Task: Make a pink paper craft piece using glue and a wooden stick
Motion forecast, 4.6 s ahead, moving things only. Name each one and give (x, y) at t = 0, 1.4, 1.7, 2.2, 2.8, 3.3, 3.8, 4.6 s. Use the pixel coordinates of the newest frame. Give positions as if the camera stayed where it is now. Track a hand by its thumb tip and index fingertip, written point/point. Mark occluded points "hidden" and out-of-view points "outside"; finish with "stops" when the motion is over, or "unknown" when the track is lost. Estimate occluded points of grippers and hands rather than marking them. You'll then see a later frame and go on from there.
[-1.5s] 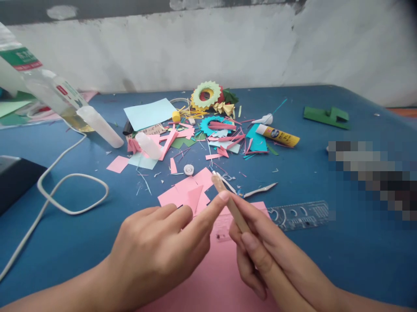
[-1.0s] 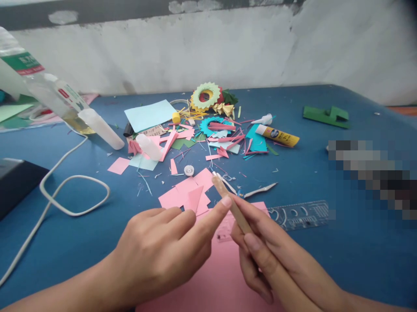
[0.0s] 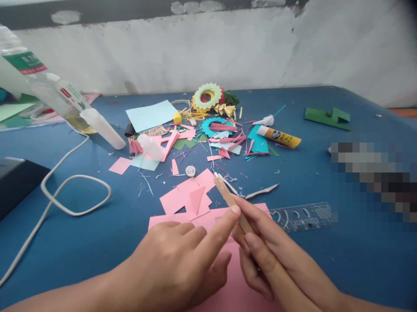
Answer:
flat wooden craft stick: (244, 224) (243, 230) (245, 232) (248, 230) (252, 236) (246, 235) (252, 236) (243, 229)
left hand: (219, 248)/(233, 213) (205, 221)/(215, 182) (203, 219)/(216, 188) (209, 229)/(230, 198) (211, 229)/(227, 196) (214, 241)/(237, 210) (211, 232)/(232, 204) (208, 254)/(225, 248)
right hand: (241, 229)/(216, 194) (246, 236)/(218, 197) (242, 238)/(219, 196) (250, 241)/(223, 195) (257, 247)/(232, 196) (248, 248)/(220, 195) (257, 245)/(225, 197) (245, 237)/(231, 196)

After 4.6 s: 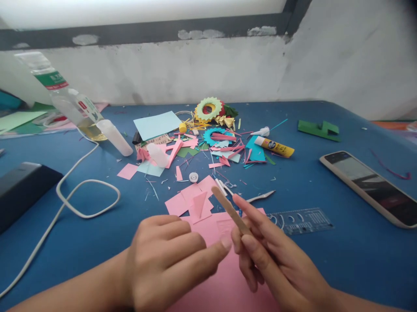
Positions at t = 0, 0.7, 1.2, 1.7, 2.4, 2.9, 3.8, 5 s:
flat wooden craft stick: (242, 228) (227, 231) (235, 232) (238, 228) (242, 220) (245, 214) (245, 222) (244, 214)
left hand: (211, 251)/(227, 244) (202, 229)/(213, 230) (207, 226)/(213, 222) (209, 239)/(233, 224) (210, 249)/(233, 219) (217, 247)/(226, 226) (217, 241)/(241, 220) (209, 235)/(230, 208)
right hand: (244, 236)/(232, 198) (252, 252)/(225, 225) (259, 251)/(227, 218) (243, 234)/(216, 217) (243, 223)/(221, 214) (251, 222)/(228, 212) (249, 226)/(234, 221) (248, 217)/(235, 215)

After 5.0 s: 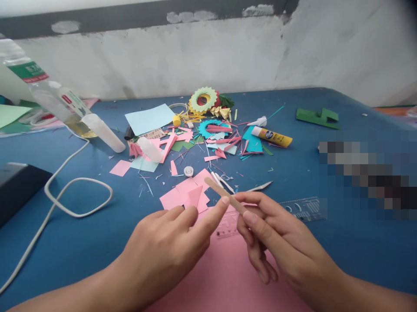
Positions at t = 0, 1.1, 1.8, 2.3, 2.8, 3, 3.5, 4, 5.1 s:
flat wooden craft stick: (238, 207) (228, 228) (230, 223) (231, 226) (230, 227) (232, 229) (231, 226) (231, 229) (229, 229)
left hand: (203, 229)/(224, 202) (200, 231)/(213, 221) (201, 216)/(212, 218) (200, 213)/(208, 216) (208, 221)/(201, 226) (201, 212)/(209, 214) (204, 219)/(217, 215) (201, 215)/(209, 216) (207, 222)/(209, 224)
right hand: (243, 209)/(229, 208) (232, 235)/(212, 223) (232, 231)/(215, 220) (232, 230)/(214, 218) (231, 230)/(212, 217) (233, 231)/(215, 220) (232, 229)/(215, 218) (232, 235)/(212, 220) (230, 232)/(212, 219)

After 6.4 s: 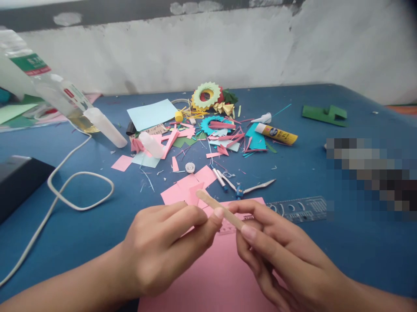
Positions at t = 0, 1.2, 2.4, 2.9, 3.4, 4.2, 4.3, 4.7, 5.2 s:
flat wooden craft stick: (235, 222) (236, 248) (240, 252) (252, 251) (238, 244) (226, 230) (225, 229) (226, 230) (225, 234)
left hand: (206, 223)/(218, 220) (213, 249)/(221, 256) (212, 249)/(216, 257) (215, 257)/(214, 259) (228, 243)/(232, 235) (219, 226)/(220, 246) (217, 222)/(214, 249) (208, 205)/(219, 234) (218, 223)/(227, 241)
right hand: (234, 222)/(216, 218) (233, 253)/(280, 298) (227, 231)/(293, 310) (238, 234)/outside (233, 215)/(300, 292) (231, 234)/(253, 277) (230, 234)/(252, 277) (230, 236)/(250, 274) (228, 242)/(248, 278)

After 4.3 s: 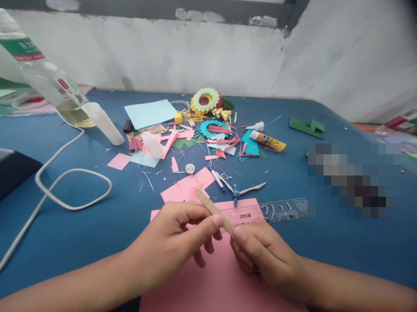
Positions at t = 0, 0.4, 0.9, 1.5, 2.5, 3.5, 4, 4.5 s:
left hand: (223, 220)/(219, 245) (216, 203)/(223, 231) (223, 220)/(232, 236) (219, 210)/(226, 240) (207, 201)/(214, 201) (210, 204)/(213, 202) (206, 195)/(210, 203) (213, 195)/(218, 203)
right hand: (234, 230)/(252, 268) (234, 232)/(250, 266) (232, 237)/(249, 269) (233, 239)/(234, 267) (231, 235)/(252, 263) (234, 234)/(250, 263) (235, 230)/(256, 258) (235, 231)/(252, 258)

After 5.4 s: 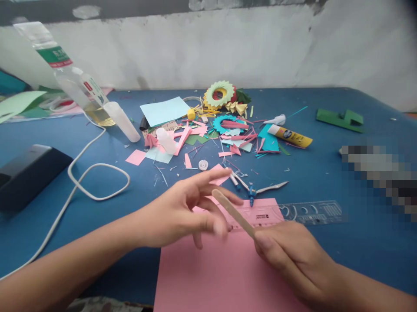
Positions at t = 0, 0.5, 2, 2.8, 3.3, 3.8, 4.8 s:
flat wooden craft stick: (248, 228) (233, 234) hidden (227, 302) (227, 302) (227, 302) (209, 213)
left hand: (233, 236)/(240, 179) (192, 152)/(229, 176) unknown
right hand: (256, 240)/(279, 269) (236, 234)/(247, 264) unknown

